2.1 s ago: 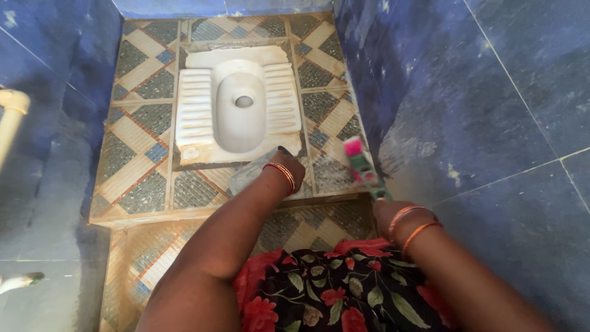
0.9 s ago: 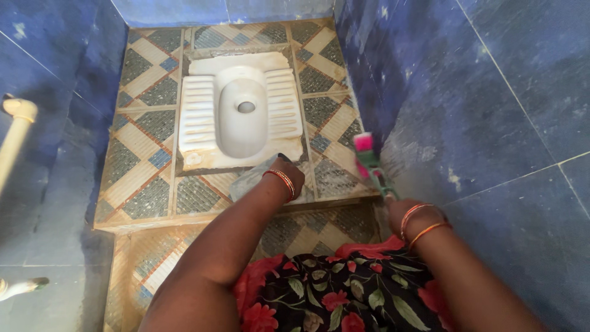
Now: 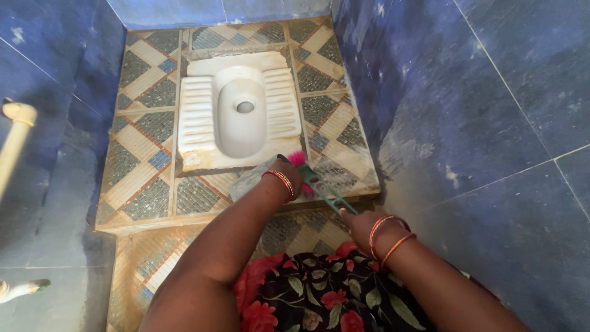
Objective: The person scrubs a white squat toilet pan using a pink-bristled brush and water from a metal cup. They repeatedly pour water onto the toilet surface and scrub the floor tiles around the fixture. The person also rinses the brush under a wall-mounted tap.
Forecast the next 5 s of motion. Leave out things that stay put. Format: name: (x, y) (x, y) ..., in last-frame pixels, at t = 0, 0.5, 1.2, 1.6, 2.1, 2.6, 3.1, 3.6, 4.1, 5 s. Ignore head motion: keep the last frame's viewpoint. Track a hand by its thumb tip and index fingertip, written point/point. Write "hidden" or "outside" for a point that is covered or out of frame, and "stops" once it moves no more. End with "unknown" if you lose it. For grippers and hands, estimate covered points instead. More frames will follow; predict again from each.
green brush with pink bristles: (321, 187) (322, 183) (330, 175) (329, 180) (358, 176) (373, 173) (362, 177) (337, 183) (346, 182) (376, 180)
translucent plastic water container: (256, 180) (257, 179) (257, 179) (258, 179) (256, 180) (256, 180) (257, 179) (256, 181) (274, 172) (264, 176)
left hand: (291, 189)/(288, 187) (294, 188)/(289, 186) (292, 189)/(289, 187) (292, 189)/(289, 186) (291, 190)/(288, 188) (291, 190)/(288, 188) (290, 190)/(288, 188) (290, 193)/(288, 190) (313, 186)/(311, 181) (295, 187)/(293, 185)
right hand: (363, 229)/(345, 211) (358, 228)/(345, 207) (353, 211)/(351, 198) (355, 222)/(351, 207) (374, 203)/(383, 211) (394, 211)/(390, 201) (384, 209)/(383, 203) (369, 223)/(359, 209) (382, 231)/(365, 209) (394, 217)/(393, 209)

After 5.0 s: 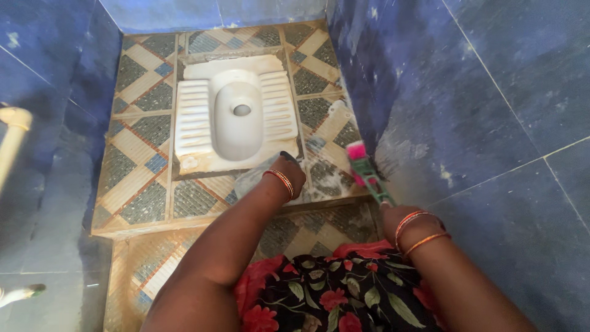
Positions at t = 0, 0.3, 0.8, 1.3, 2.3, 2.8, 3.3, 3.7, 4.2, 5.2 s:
green brush with pink bristles: (371, 179) (339, 188) (342, 185) (343, 184) (364, 172) (352, 173) (349, 179) (325, 203) (321, 203) (334, 190)
translucent plastic water container: (260, 178) (255, 182) (253, 182) (251, 183) (254, 182) (278, 148) (276, 149) (275, 150) (271, 152) (268, 155)
left hand: (291, 188)/(289, 186) (288, 191)/(284, 189) (286, 192)/(284, 190) (282, 194)/(281, 191) (289, 189)/(284, 188) (308, 169)/(303, 165) (308, 170)/(304, 165) (304, 172)/(301, 166) stops
right hand: (389, 215)/(388, 207) (371, 225)/(364, 216) (375, 227)/(364, 210) (371, 230)/(362, 210) (383, 204)/(383, 200) (379, 215)/(370, 198) (378, 222)/(366, 201) (354, 236)/(341, 215) (355, 247)/(338, 215) (355, 237)/(349, 214)

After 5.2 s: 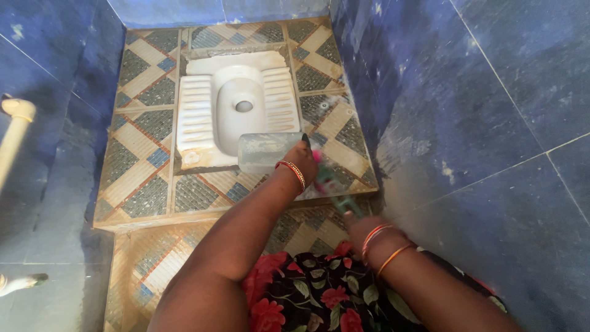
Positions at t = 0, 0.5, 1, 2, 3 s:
green brush with pink bristles: (336, 189) (349, 181) (355, 176) (300, 210) (306, 208)
translucent plastic water container: (270, 152) (267, 153) (268, 154) (250, 162) (242, 163)
left hand: (305, 172)/(301, 167) (303, 173)/(299, 168) (302, 174)/(299, 168) (289, 177)/(286, 173) (283, 183)/(280, 177)
right hand: (357, 236)/(351, 213) (364, 211)/(374, 215) (367, 203)/(379, 215) (337, 251)/(319, 224) (332, 247)/(319, 220)

